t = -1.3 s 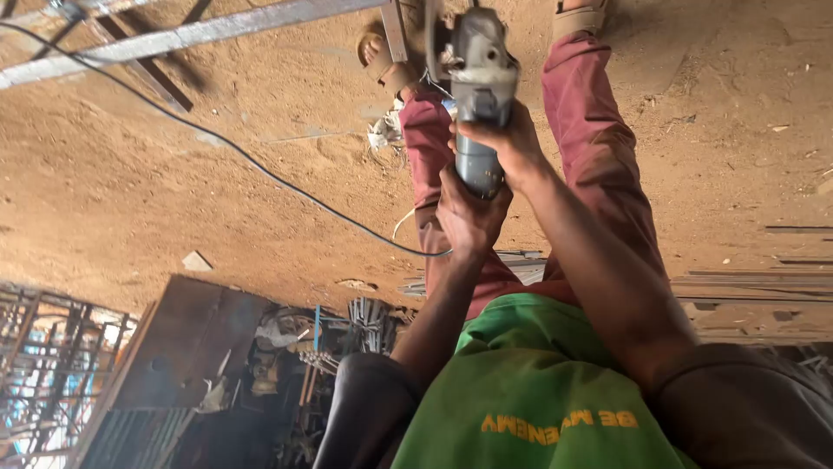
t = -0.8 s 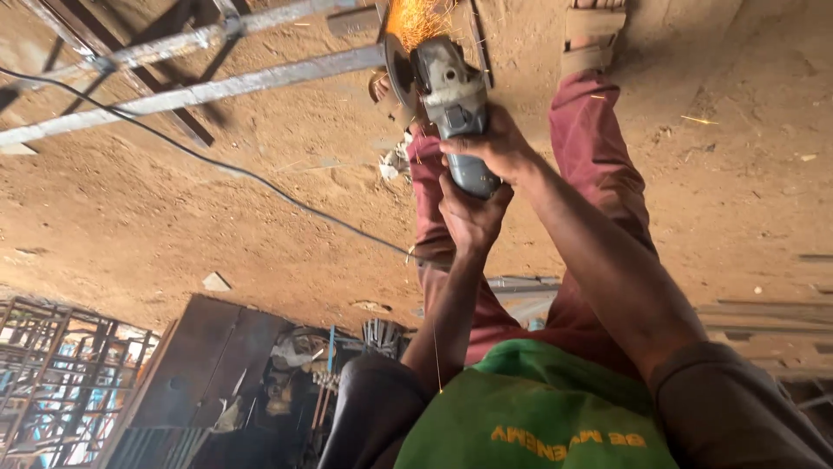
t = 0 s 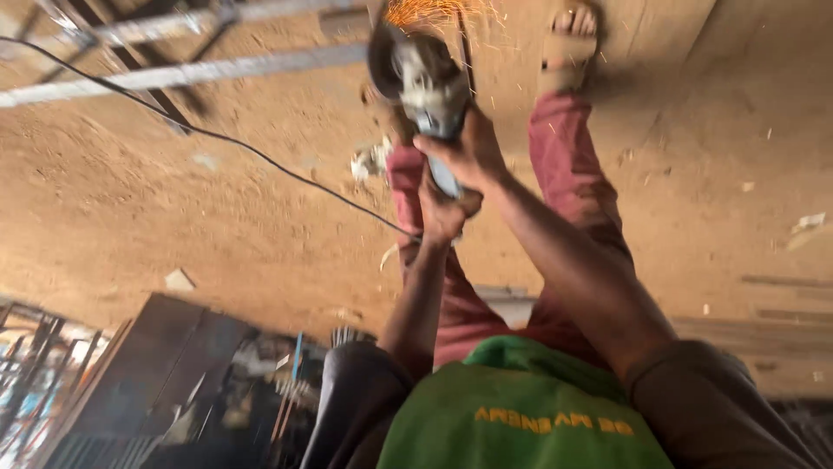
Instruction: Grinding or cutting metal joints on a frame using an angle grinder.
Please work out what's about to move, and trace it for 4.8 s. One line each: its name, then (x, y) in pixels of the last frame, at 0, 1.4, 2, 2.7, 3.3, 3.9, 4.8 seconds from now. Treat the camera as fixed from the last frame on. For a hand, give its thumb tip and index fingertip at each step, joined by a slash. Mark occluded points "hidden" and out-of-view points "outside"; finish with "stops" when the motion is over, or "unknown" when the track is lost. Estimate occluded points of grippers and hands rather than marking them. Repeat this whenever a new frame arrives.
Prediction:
grey angle grinder: (433, 102) (443, 100) (451, 94) (451, 91) (458, 78) (437, 70) (449, 96)
left hand: (477, 192)/(456, 157) (479, 178)/(437, 164) (500, 175)/(456, 158) (489, 170)/(453, 153) (504, 156)/(457, 150) (505, 161)/(461, 124) (480, 185)/(451, 154)
right hand: (420, 142)/(440, 99) (422, 131)/(435, 109) (434, 133)/(444, 102) (432, 126)/(445, 98) (444, 113)/(450, 94) (423, 117)/(455, 65) (422, 130)/(448, 92)

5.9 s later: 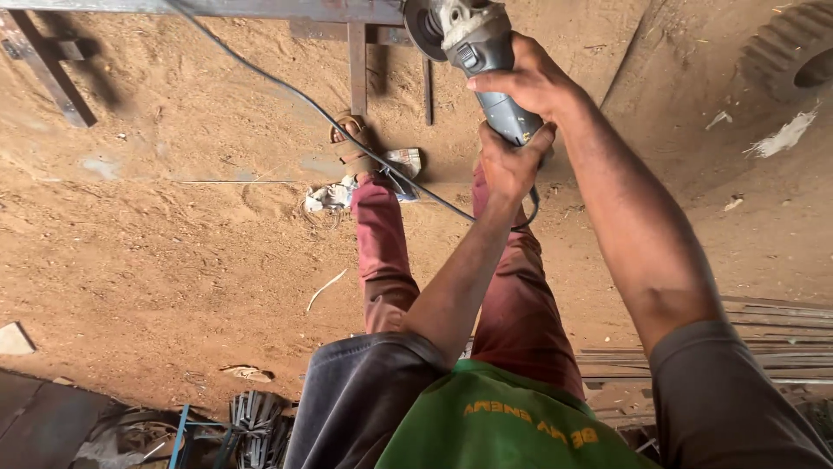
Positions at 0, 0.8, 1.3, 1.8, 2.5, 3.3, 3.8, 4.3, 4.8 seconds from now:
grey angle grinder: (483, 55) (500, 51) (511, 53) (474, 53) (388, 103) (401, 90) stops
left hand: (548, 131)/(508, 127) (564, 86)/(513, 96) (569, 78)/(527, 81) (526, 116)/(495, 106) (383, 155)/(367, 126) (383, 134)/(369, 105) (379, 144)/(366, 117) (373, 142)/(361, 115) (376, 130)/(364, 103)
right hand: (473, 90)/(479, 55) (472, 48)/(486, 29) (471, 47)/(496, 27) (456, 67)/(464, 38) (359, 133)/(392, 110) (365, 112)/(392, 93) (364, 118)/(391, 101) (357, 118)/(382, 102) (359, 111)/(389, 91)

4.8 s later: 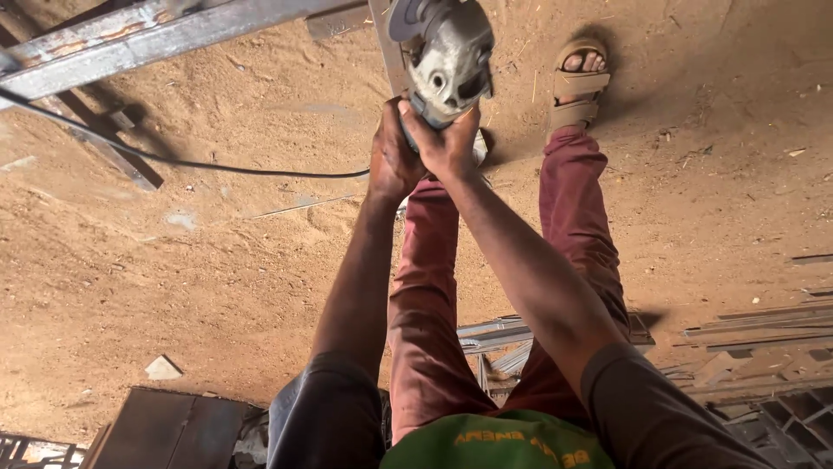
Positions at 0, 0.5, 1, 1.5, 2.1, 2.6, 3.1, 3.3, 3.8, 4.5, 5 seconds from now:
grey angle grinder: (446, 68) (444, 87) (441, 79) (463, 89) (487, 75) (501, 62) (454, 58) (499, 67) (505, 66) (503, 75) (503, 105)
left hand: (429, 125)/(408, 95) (425, 137)/(403, 108) (431, 135)/(400, 102) (459, 169)/(423, 132) (529, 173)/(469, 126) (548, 143)/(491, 142) (546, 168)/(505, 129) (560, 164)/(504, 137) (550, 148)/(492, 145) (565, 165)/(513, 156) (519, 196)/(475, 167)
right hand: (403, 108)/(436, 70) (403, 128)/(421, 104) (398, 117)/(421, 87) (431, 128)/(454, 96) (462, 119)/(500, 63) (490, 93)/(478, 75) (465, 117)/(526, 40) (485, 112)/(508, 53) (489, 102)/(482, 80) (489, 116)/(491, 99) (483, 153)/(496, 107)

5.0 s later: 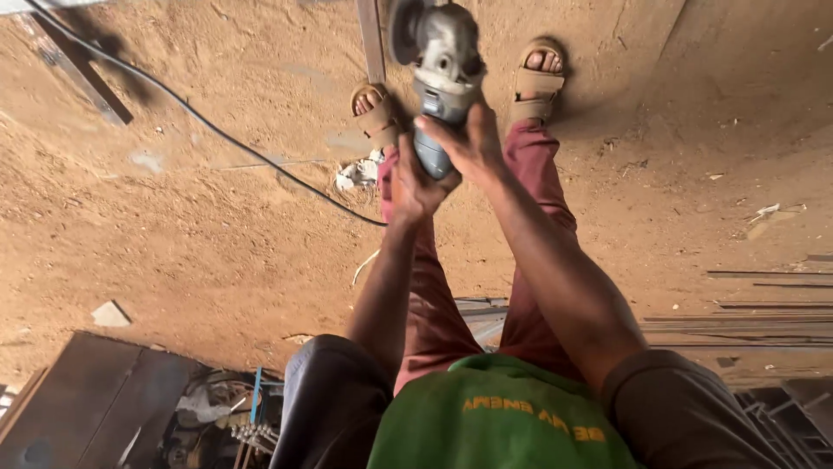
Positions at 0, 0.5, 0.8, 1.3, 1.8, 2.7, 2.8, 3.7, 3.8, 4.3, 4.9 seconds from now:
grey angle grinder: (445, 85) (426, 60) (425, 62) (407, 57) (435, 63) outside outside outside outside outside outside
black power cord: (221, 134) (221, 134) (221, 134) (221, 134) (221, 134) (354, 178) (285, 174) (277, 191) (284, 192) (371, 92) (476, 51)
left hand: (454, 168)/(420, 138) (429, 147)/(393, 97) (417, 147)/(384, 95) (397, 134)/(368, 86) (445, 172)/(416, 119) (345, 176)/(310, 156) (250, 158)/(222, 164) (206, 173)/(183, 198) (209, 170)/(183, 191) (262, 83)/(224, 81) outside/(255, 20)
right hand: (420, 122)/(438, 86) (397, 95)/(422, 68) (394, 100)/(427, 69) (368, 85)/(414, 62) (406, 114)/(444, 86) (571, 20)/outside outside (532, 0)/outside (519, 3)/outside outside outside

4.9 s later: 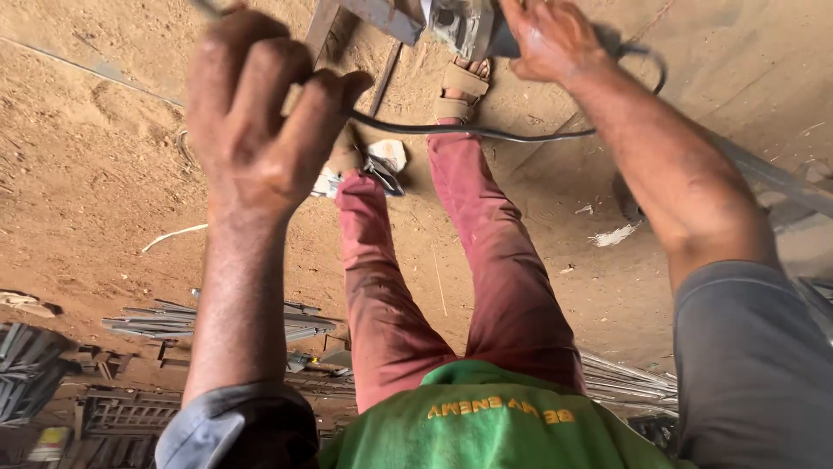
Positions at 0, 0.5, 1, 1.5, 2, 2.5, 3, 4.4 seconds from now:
grey angle grinder: (510, 29) (595, 15) outside outside outside outside outside hidden
black power cord: (416, 129) outside stops
left hand: (363, 91)/(314, 82) outside outside (437, 33)/outside outside outside outside unknown
right hand: (520, 62)/outside outside unknown

